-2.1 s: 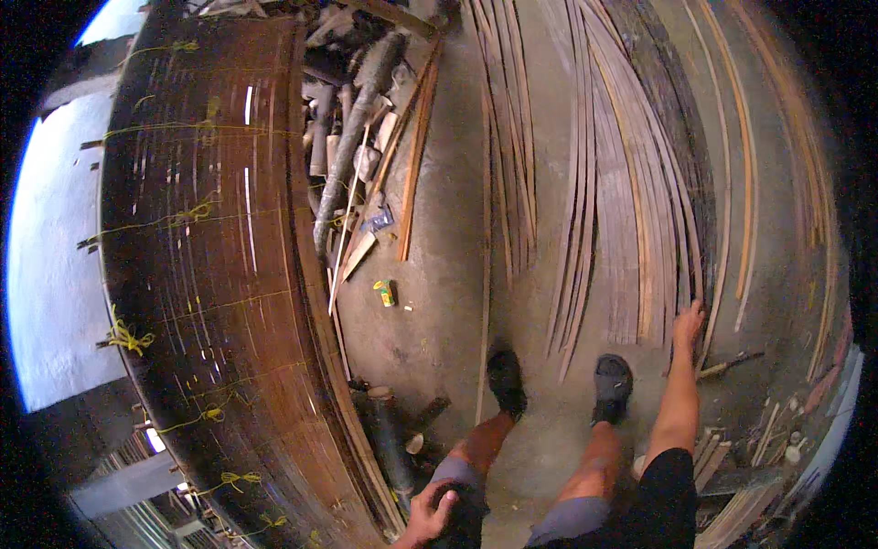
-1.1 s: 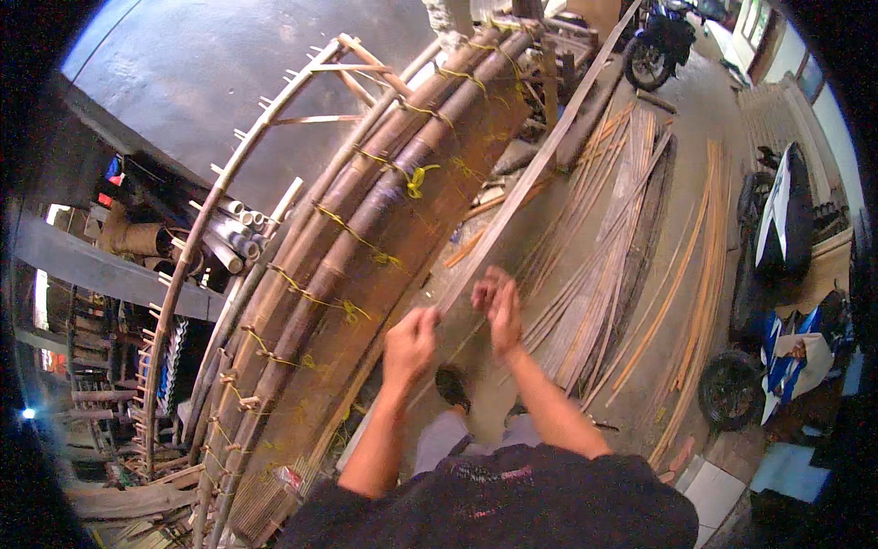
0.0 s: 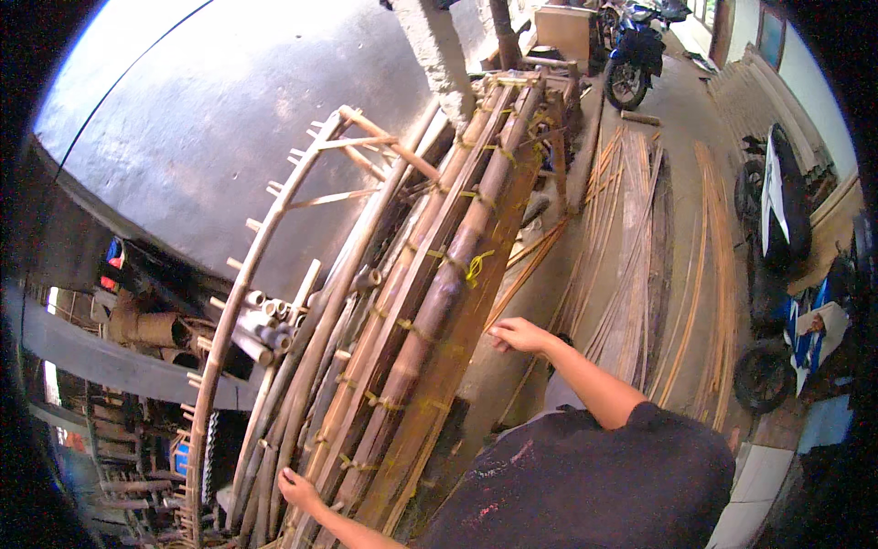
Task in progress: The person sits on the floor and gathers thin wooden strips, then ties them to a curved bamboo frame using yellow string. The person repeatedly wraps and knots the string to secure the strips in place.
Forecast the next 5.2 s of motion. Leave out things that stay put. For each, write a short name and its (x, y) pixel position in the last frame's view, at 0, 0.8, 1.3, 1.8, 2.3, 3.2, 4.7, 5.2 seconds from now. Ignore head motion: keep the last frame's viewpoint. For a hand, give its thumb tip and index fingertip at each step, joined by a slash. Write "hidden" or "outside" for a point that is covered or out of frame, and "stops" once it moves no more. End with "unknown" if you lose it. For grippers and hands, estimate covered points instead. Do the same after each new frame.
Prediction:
long thin wooden strip: (380, 327) (437, 195) hidden hidden hidden hidden hidden hidden
yellow string: (494, 151) (494, 151) (494, 151) (500, 123) (533, 159) (498, 111) stops
yellow string: (508, 113) (508, 113) (508, 113) (508, 113) (508, 113) (543, 101) (457, 79) (482, 106)
left hand: (286, 466)/(283, 467) (484, 136)/(473, 131) (494, 134)/(491, 137) (500, 142)/(495, 146) (499, 128)/(496, 135) (516, 102)/(510, 103) (472, 81)/(468, 83) (453, 150)/(444, 157)
right hand: (490, 330)/(488, 335) (586, 213)/(581, 221) (553, 163)/(553, 171) (504, 105)/(502, 113) (515, 122)/(524, 127) (549, 89)/(545, 91) (544, 172)/(545, 175) (519, 165)/(515, 174)

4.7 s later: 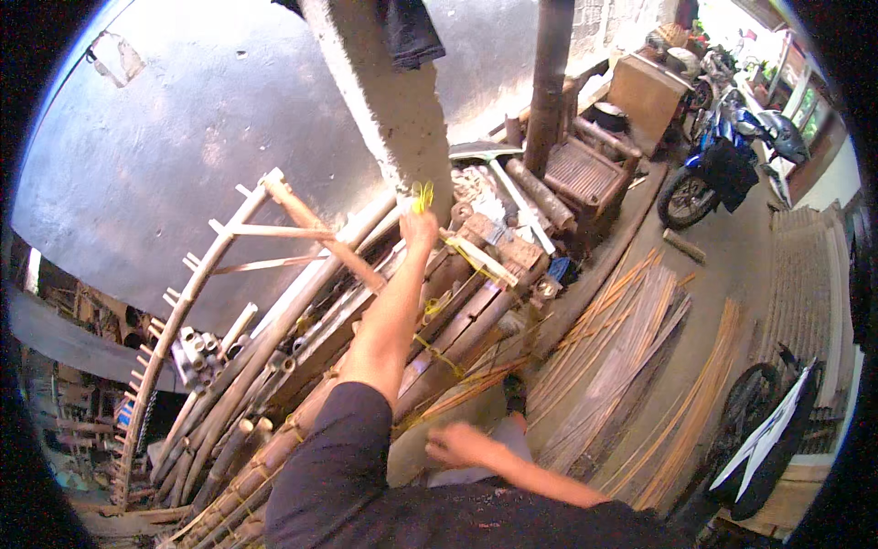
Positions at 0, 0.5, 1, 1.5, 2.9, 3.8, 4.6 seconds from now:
yellow string with tangled knot: (308, 499) (308, 499) (308, 499) (308, 499) (308, 499) (308, 499) (264, 510)
yellow string: (423, 200) (446, 256) stops
yellow string: (376, 403) (376, 403) (264, 410) (380, 461) (361, 392) stops
yellow string: (311, 440) (311, 440) (311, 440) (311, 440) (260, 424) (309, 442) (309, 442)
left hand: (445, 211)/(442, 208) (343, 355)/(336, 351) (370, 392)/(366, 387) (352, 379)/(362, 381) (313, 431)/(318, 427) (266, 448)/(268, 438) (286, 464)/(284, 460)
right hand: (437, 443)/(444, 437) (406, 425)/(395, 433) (310, 398)/(320, 390) (385, 457)/(404, 457) (274, 450)/(294, 454) (352, 503)/(347, 504) (268, 525)/(289, 530)

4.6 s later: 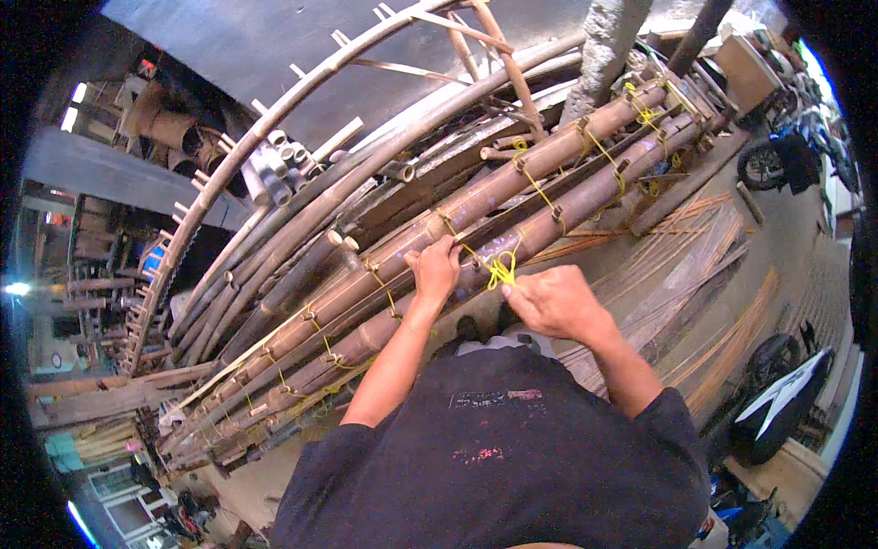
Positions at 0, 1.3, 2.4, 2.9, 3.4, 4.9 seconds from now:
yellow string with tangled knot: (501, 270) (508, 329) (493, 321) (477, 303) (484, 291) (481, 350)
left hand: (458, 248)/(454, 244) (500, 311)/(508, 317) (496, 323)/(502, 318) (485, 316)/(488, 316) (479, 297)/(481, 301) (430, 302)/(433, 306)
right hand: (507, 294)/(528, 304) (560, 442)/(569, 455) (561, 346)/(560, 342) (488, 308)/(488, 304) (496, 284)/(500, 282) (539, 329)/(542, 328)

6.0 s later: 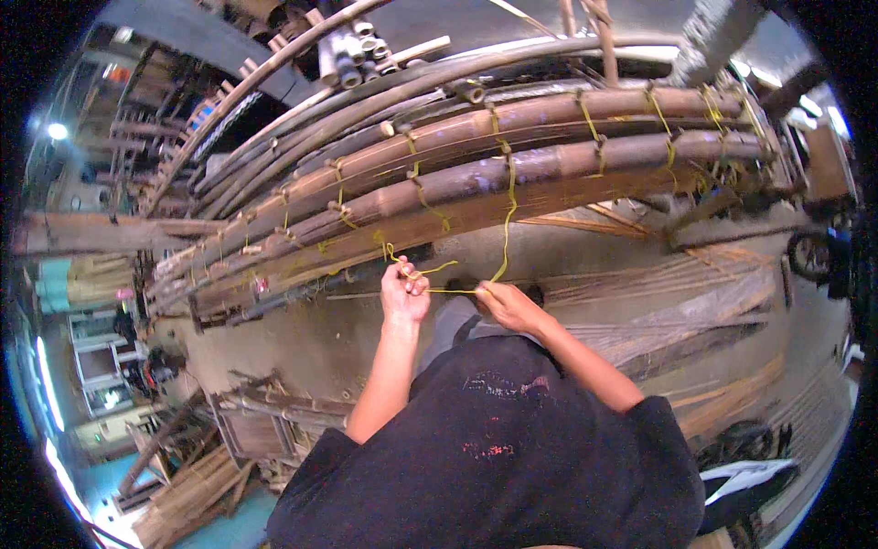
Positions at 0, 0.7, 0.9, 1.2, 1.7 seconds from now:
yellow string with tangled knot: (483, 285) (449, 272) (400, 325) (297, 369) hidden
left hand: (405, 264)/(405, 261) (357, 349)/(359, 349) (347, 386)/(350, 383) (301, 401)/(305, 401) (216, 348)/(220, 344)
right hand: (478, 298)/(482, 297) (436, 272)/(444, 281) (360, 324)/(366, 326) (287, 346)/(292, 344) (214, 342)/(217, 342)

